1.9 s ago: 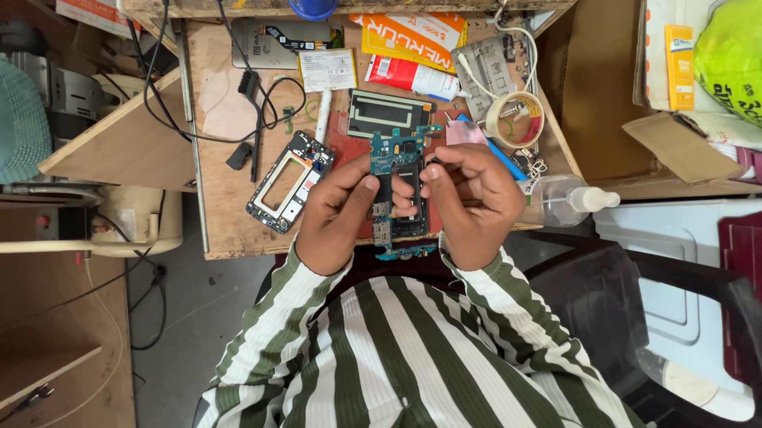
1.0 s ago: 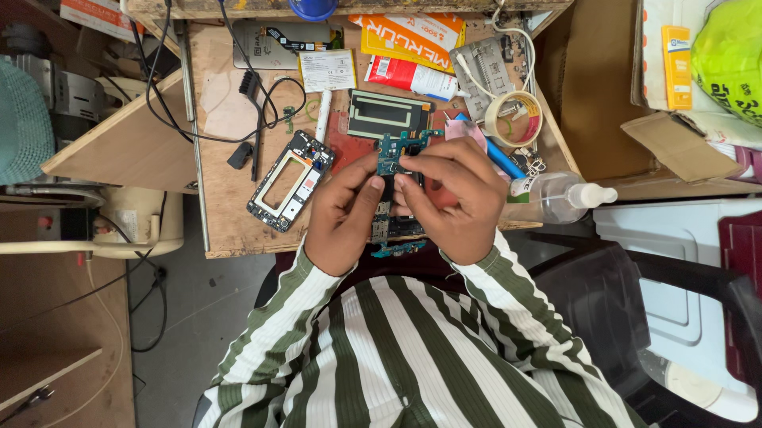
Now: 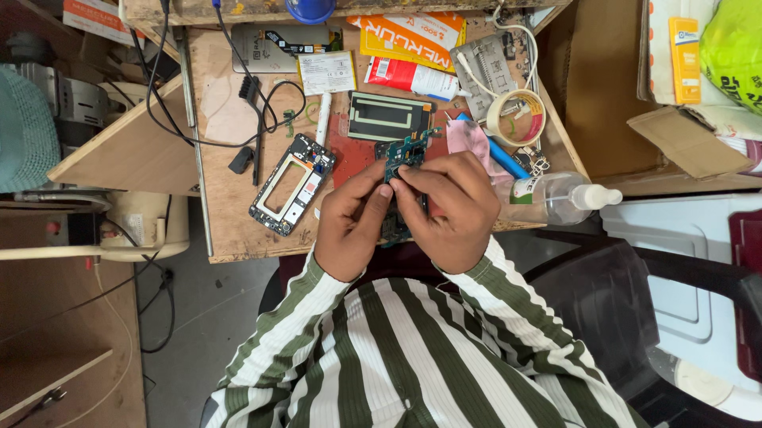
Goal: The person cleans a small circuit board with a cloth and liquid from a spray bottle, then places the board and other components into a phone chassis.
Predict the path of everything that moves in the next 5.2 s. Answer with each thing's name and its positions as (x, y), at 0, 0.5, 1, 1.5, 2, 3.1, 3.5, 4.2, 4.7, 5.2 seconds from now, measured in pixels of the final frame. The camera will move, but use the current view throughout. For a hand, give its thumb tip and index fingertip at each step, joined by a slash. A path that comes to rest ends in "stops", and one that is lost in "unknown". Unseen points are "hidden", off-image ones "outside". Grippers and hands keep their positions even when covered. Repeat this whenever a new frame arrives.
teal phone circuit board: (394, 184) (388, 187) (386, 186) (388, 187) (382, 189) (204, 190) (204, 187) (281, 159) (327, 132) (388, 158)
tiny black camera module: (398, 176) (410, 172) (412, 175) (427, 187) (448, 170) (475, 152) (473, 152) (411, 190) (398, 207) (449, 181)
left hand: (387, 190)/(398, 161) (378, 186)/(393, 159) (375, 183)/(395, 162) (375, 184)/(398, 166) (366, 183)/(387, 167) (186, 183)/(195, 166) (192, 185)/(202, 177) (275, 141)/(281, 152) (325, 106)/(327, 121) (382, 140)/(393, 154)
right hand: (397, 180)/(407, 167) (411, 178)/(416, 166) (416, 181)/(420, 174) (430, 190)/(434, 182) (459, 169)/(455, 159) (481, 158)/(484, 147) (482, 155)/(474, 148) (418, 193)/(409, 187) (408, 212)/(399, 199) (457, 185)/(453, 171)

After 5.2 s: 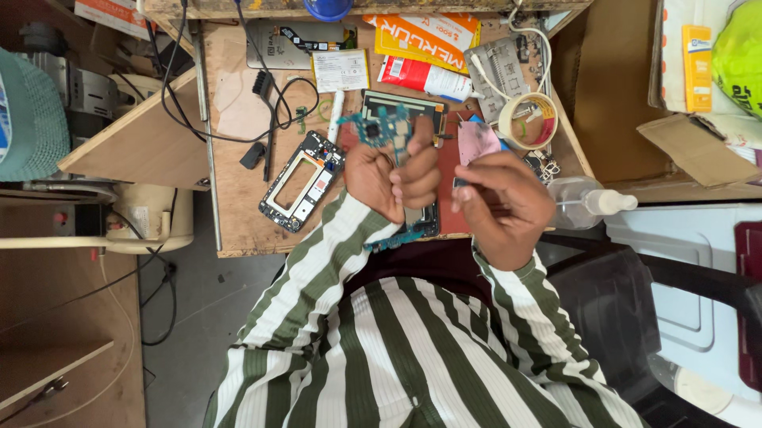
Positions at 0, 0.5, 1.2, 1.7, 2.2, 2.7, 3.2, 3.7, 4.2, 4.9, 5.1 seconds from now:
teal phone circuit board: (396, 157) (420, 195) (426, 201) (426, 198) (409, 181) (406, 186) (420, 200) (418, 191) (422, 194) (407, 170) (410, 174)
tiny black camera module: (457, 181) (436, 164) (444, 167) (439, 173) (424, 175) (425, 182) hidden hidden hidden hidden hidden
left hand: (391, 138)/(402, 152) (422, 176)/(435, 195) (426, 171)/(440, 192) (430, 195)/(431, 173) (422, 181)/(422, 169) (422, 189)/(411, 184) (416, 189)/(422, 172) (409, 186)/(415, 164) (416, 189)/(421, 170) (404, 177)/(402, 149) (412, 189)/(407, 148)
right hand: (465, 185)/(461, 171) (454, 171)/(440, 152) (456, 172)/(449, 157) (451, 177)/(448, 164) (435, 181)/(435, 164) (435, 189)/(438, 180) (443, 176)/(442, 180) (434, 176)/(435, 168) (436, 174)/(438, 174) (407, 203)/(410, 169) (408, 206)/(408, 168)

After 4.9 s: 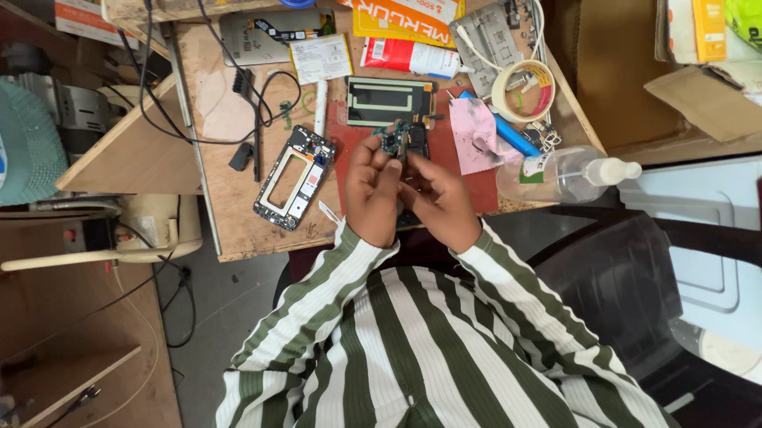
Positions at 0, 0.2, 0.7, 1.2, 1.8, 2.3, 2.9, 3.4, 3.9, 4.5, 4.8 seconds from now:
teal phone circuit board: (396, 157) (400, 161) (437, 177) (411, 185) (392, 177) stops
black phone chassis with battery: (416, 149) (416, 149) (416, 149) (416, 149) (405, 176) stops
left hand: (393, 164)/(389, 135) (402, 176)/(395, 134) (393, 191)/(393, 168) (409, 216)/(400, 205) (391, 197)/(383, 185) (401, 226)/(395, 164) (403, 236)/(398, 169) (401, 235)/(397, 167) (402, 229)/(400, 168) (386, 227)/(397, 165) (390, 227)/(395, 170)
right hand: (401, 191)/(401, 154) (402, 194)/(400, 154) (442, 180)/(426, 165) (419, 194)/(413, 189) (414, 203)/(414, 193) (418, 231)/(419, 211) (423, 227)/(421, 214) (420, 225)/(420, 208) (438, 220)/(438, 208) (445, 220)/(435, 214) (441, 222)/(428, 214)

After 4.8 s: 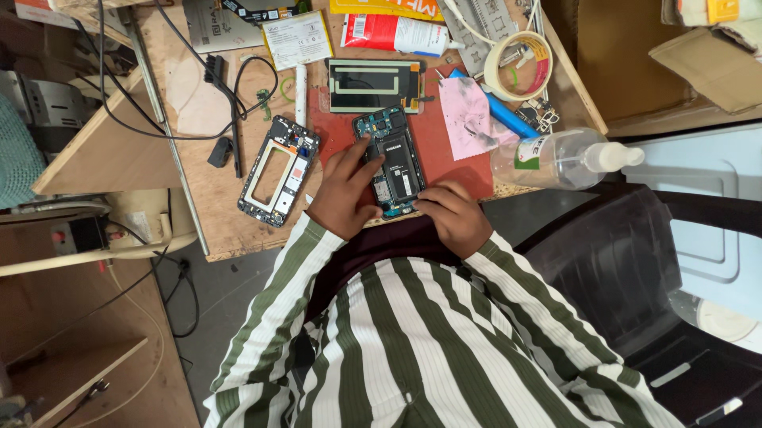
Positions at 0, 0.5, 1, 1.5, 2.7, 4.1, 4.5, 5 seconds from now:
left hand: (379, 218)/(380, 158) (386, 213)/(373, 149) (384, 209)/(372, 148) (388, 205)/(370, 146) (391, 207)/(369, 147) (396, 213)/(373, 145) (380, 181)/(372, 139) (358, 176)/(368, 141)
right hand: (431, 209)/(417, 202) (434, 205)/(424, 199) (434, 206)/(419, 202) (438, 207)/(420, 204) (447, 204)/(420, 203) (425, 210)/(420, 195) (417, 154)/(393, 125) (410, 150)/(386, 126)

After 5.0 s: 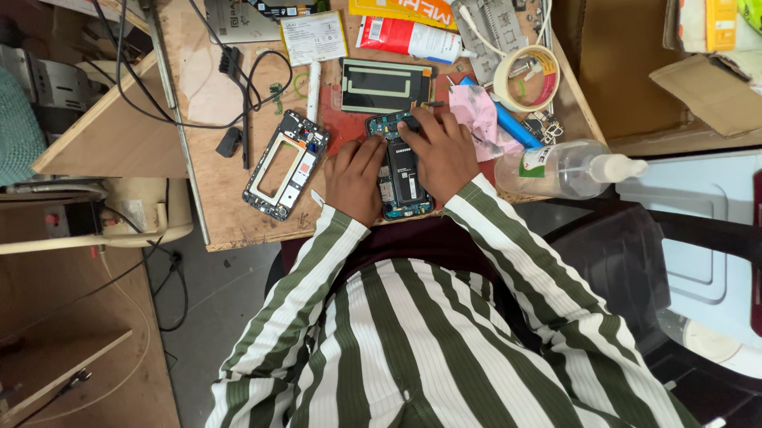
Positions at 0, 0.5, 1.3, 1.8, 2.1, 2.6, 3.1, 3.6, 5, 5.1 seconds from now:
teal phone circuit board: (387, 165) (386, 165) (386, 164) (385, 167) (373, 178) (367, 187) (386, 122) stops
phone midframe with rectangular cutout: (286, 165) (286, 165) (286, 165) (286, 165) (286, 165) (286, 165) (288, 146) (287, 150) (406, 172) (405, 184)
left hand: (370, 175)/(382, 140) (375, 177)/(384, 142) (394, 215)/(381, 142) (394, 215)/(380, 143) (394, 222)/(376, 149) (390, 219)/(381, 147) (328, 177)/(288, 124) (304, 176)/(257, 131) (382, 188)/(375, 177) (384, 198)/(376, 192)
right hand: (422, 152)/(401, 128) (423, 154)/(399, 129) (434, 207)/(410, 127) (431, 206)/(412, 123) (430, 210)/(408, 122) (428, 211)/(411, 122) (430, 188)/(428, 122) (427, 170)/(435, 132) (438, 183)/(427, 180) (438, 187)/(428, 189)

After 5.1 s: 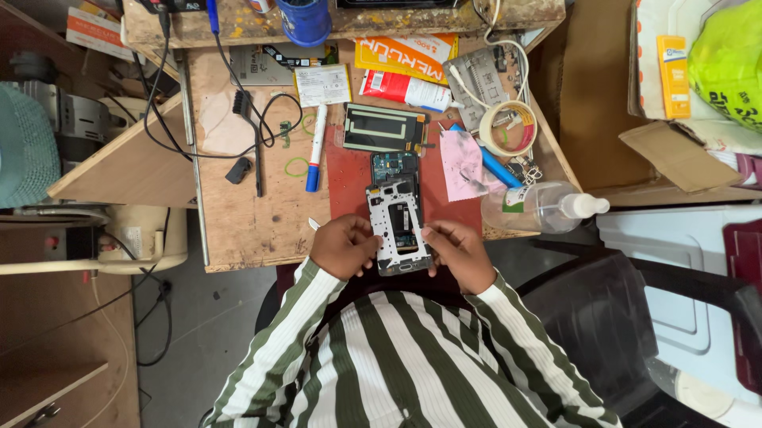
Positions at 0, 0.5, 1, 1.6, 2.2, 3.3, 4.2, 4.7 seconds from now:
phone midframe with rectangular cutout: (398, 227) (404, 208) (398, 203) stops
black phone chassis with battery: (401, 188) (401, 188) (401, 188) (400, 205) stops
left hand: (378, 239)/(370, 233) (381, 238)/(375, 221) (384, 247)/(372, 209) (372, 239)/(372, 204) (382, 256)/(373, 201) (389, 250)/(371, 213) (377, 239)/(369, 172) (381, 241)/(372, 172)
right hand: (427, 231)/(418, 232) (429, 223)/(424, 217) (420, 221)/(424, 216) (422, 218)/(423, 209) (419, 221)/(422, 200) (415, 226)/(413, 204) (418, 238)/(399, 165) (420, 235)/(398, 166)

